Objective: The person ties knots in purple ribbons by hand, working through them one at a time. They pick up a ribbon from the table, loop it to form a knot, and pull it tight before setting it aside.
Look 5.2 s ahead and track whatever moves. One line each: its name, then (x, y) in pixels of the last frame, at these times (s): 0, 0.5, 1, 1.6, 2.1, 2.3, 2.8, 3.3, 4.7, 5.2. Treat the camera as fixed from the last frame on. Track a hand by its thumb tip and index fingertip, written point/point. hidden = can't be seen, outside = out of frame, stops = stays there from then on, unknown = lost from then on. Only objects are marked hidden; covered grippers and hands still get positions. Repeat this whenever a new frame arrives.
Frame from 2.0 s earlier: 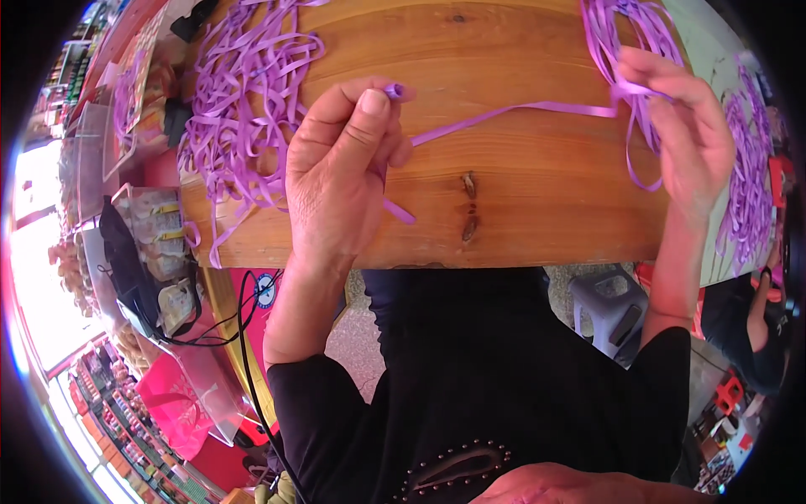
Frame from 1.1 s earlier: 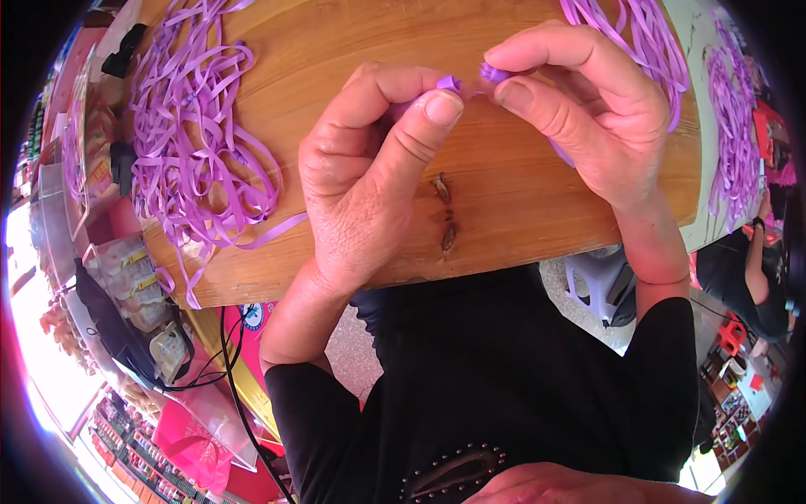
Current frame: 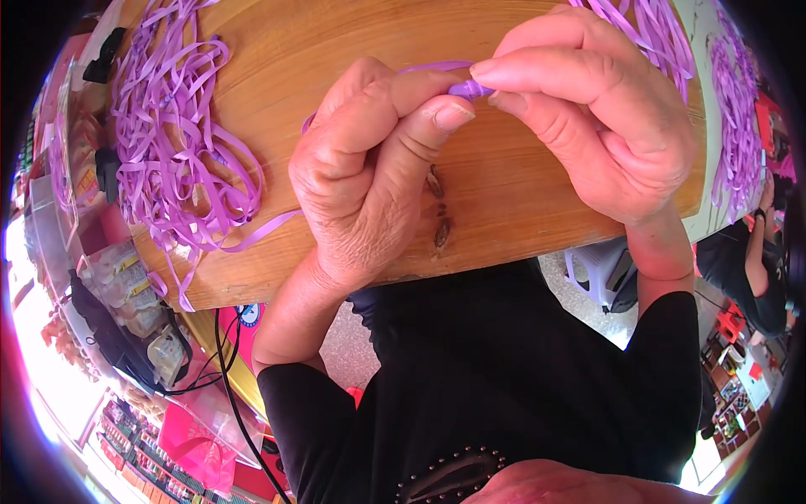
purple ribbon with clasp: (441, 66) (449, 62) (446, 63) (443, 61) (439, 61) (438, 62) (436, 63) (433, 64) (418, 61) (423, 62)
left hand: (453, 105)/(458, 84) (460, 107)/(465, 77) (467, 117)/(472, 85) (472, 125)/(480, 92) (472, 122)/(477, 92) (472, 124)/(479, 94) (469, 132)/(472, 97) (470, 132)/(473, 100) (472, 147)/(467, 124) (489, 164)/(479, 141)
right hand: (528, 85)/(522, 60) (533, 79)/(518, 65) (522, 99)/(512, 91) (535, 110)/(531, 92) (525, 115)/(515, 96) (530, 111)/(512, 93) (522, 115)/(511, 94) (519, 132)/(510, 94) (514, 134)/(489, 98) (509, 159)/(500, 113)

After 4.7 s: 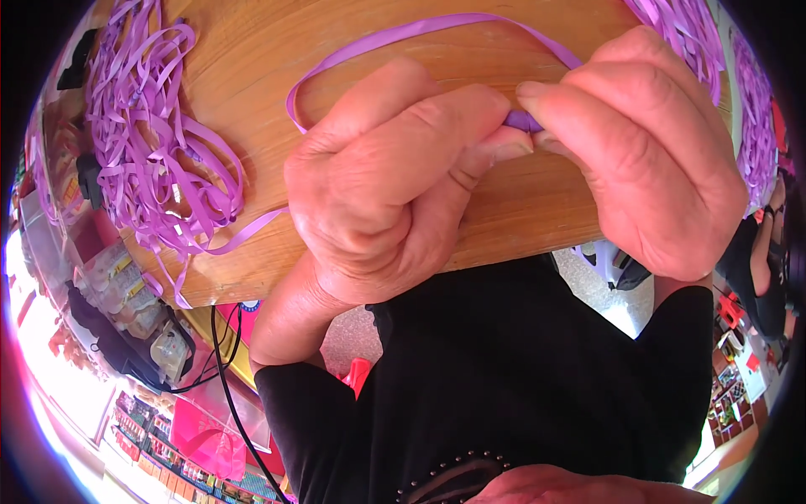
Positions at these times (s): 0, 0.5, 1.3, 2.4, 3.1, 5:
purple ribbon with clasp: (422, 25) (429, 27) (445, 26) hidden hidden hidden
left hand: (492, 137)/(486, 108) (518, 167)/(504, 133) (432, 61)/(492, 84) (330, 17)/(336, 3) (449, 51)/(449, 40) (417, 24)/(449, 24)
right hand: (545, 123)/(525, 80) (541, 157)/(537, 100) (529, 112)/(506, 59) unknown

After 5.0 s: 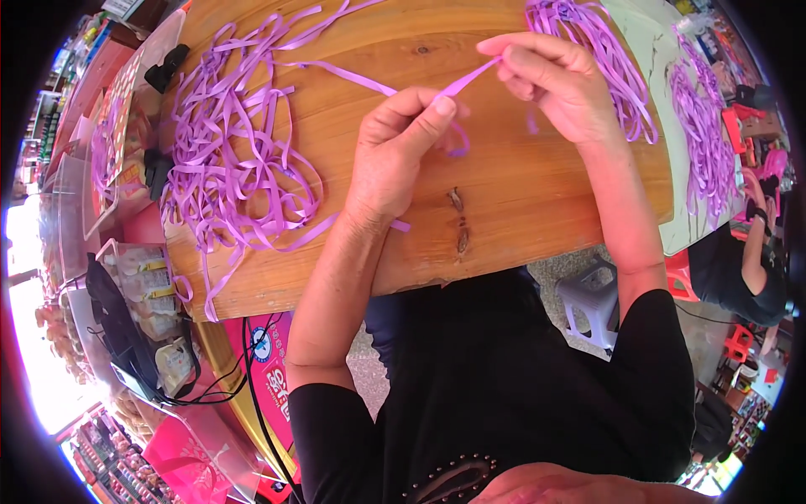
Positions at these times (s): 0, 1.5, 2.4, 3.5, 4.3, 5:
purple ribbon with clasp: (390, 92) (380, 83) (411, 80) (397, 90) (404, 91) (408, 93)
left hand: (452, 107)/(464, 109) (455, 115)/(457, 112) (444, 120)/(445, 109) (459, 116)/(464, 108) (468, 129)/(467, 124) (470, 124)/(465, 118)
right hand: (511, 58)/(488, 47) (495, 117)/(480, 92) (473, 134)/(452, 121) (480, 132)/(461, 108) (495, 130)/(486, 110) (501, 125)/(498, 121)

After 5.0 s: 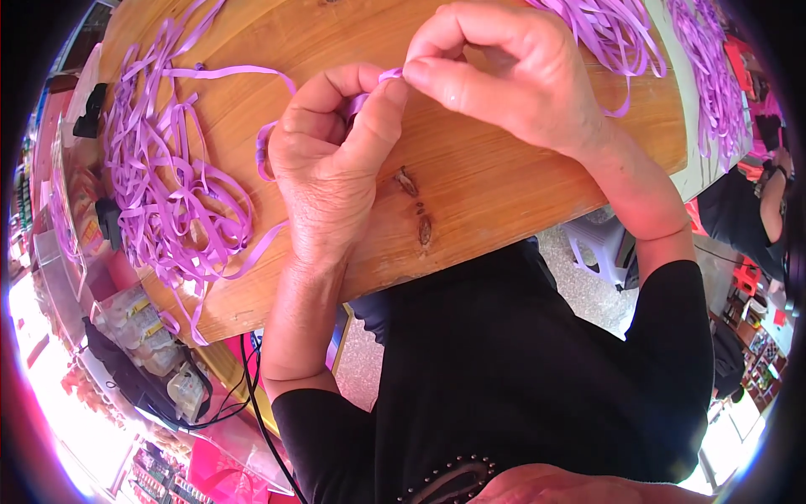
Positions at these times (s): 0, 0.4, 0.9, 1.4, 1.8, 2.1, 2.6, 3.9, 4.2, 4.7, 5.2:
left hand: (394, 88)/(388, 79) (379, 87)/(387, 70) (361, 87)/(385, 70) (376, 84)/(394, 72) (397, 94)/(399, 71) (398, 104)/(391, 74) (387, 95)/(384, 81) (364, 94)/(359, 82) (366, 99)/(362, 87) (296, 103)/(292, 99) (309, 97)/(307, 93)
right hand: (432, 86)/(428, 79) (423, 74)/(414, 76) (446, 74)/(425, 50) (449, 79)/(443, 57) (445, 98)/(444, 88) (450, 98)/(445, 87) (441, 62)/(416, 10) (440, 62)/(421, 15) (454, 91)/(419, 17) (484, 65)/(473, 43) (428, 87)/(411, 53)

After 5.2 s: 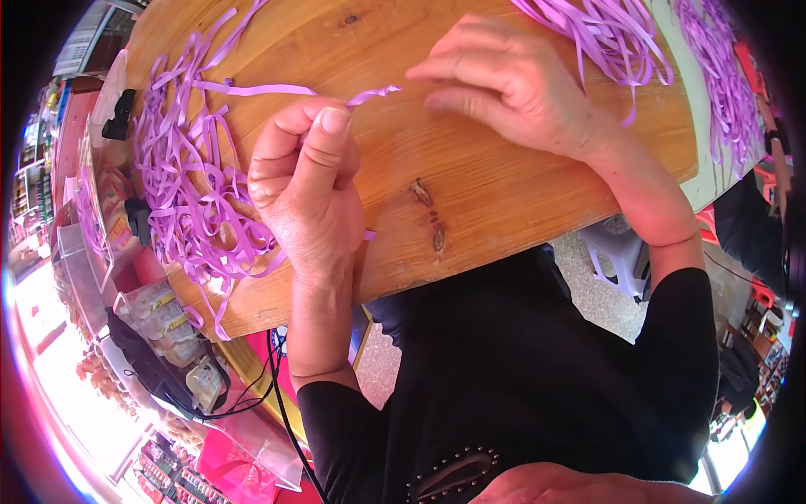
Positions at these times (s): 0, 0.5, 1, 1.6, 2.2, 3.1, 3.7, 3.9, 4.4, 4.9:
purple ribbon with clasp: (305, 91) (384, 235) (351, 115) (312, 157) (325, 167) (324, 148) (312, 152) (308, 147) (329, 159) (334, 157)
left hand: (332, 116)/(330, 112) (80, 290)/(101, 244) (131, 196)/(127, 191) (477, 89)/(477, 90) (492, 89)/(492, 76) (452, 90)/(448, 81) (453, 104)/(447, 94) (445, 90)/(442, 83) (479, 91)/(477, 76) (491, 103)/(483, 88)
right hand: (439, 105)/(424, 74) (441, 260)/(429, 243) (568, 55)/(551, 53) (563, 72)/(546, 55) (516, 73)/(503, 50) (505, 108)/(490, 69) (511, 98)/(502, 78) (517, 103)/(506, 87) (512, 94)/(483, 63) (506, 95)/(489, 71)

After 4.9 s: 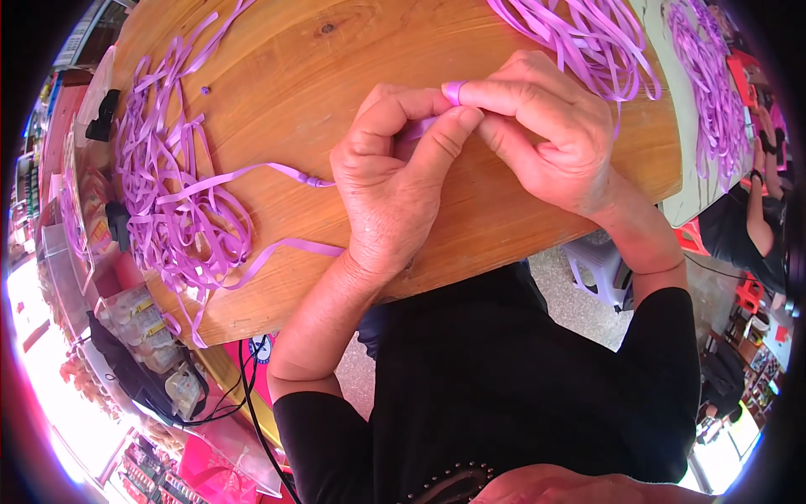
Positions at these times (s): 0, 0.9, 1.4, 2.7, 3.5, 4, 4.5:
purple ribbon with clasp: (300, 176) (314, 169) (318, 174) (322, 171) (327, 167) (333, 164) (326, 168)
left hand: (464, 120)/(456, 104) (476, 122)/(471, 115) (467, 120)/(464, 115) (464, 129)/(466, 110) (459, 135)/(467, 113) (451, 125)/(473, 105) (438, 118)/(469, 107)
right hand: (480, 111)/(462, 87) (511, 129)/(489, 86) (504, 129)/(504, 98) (499, 118)/(499, 100) (501, 114)/(486, 108) (501, 119)/(499, 96) (511, 127)/(510, 93)

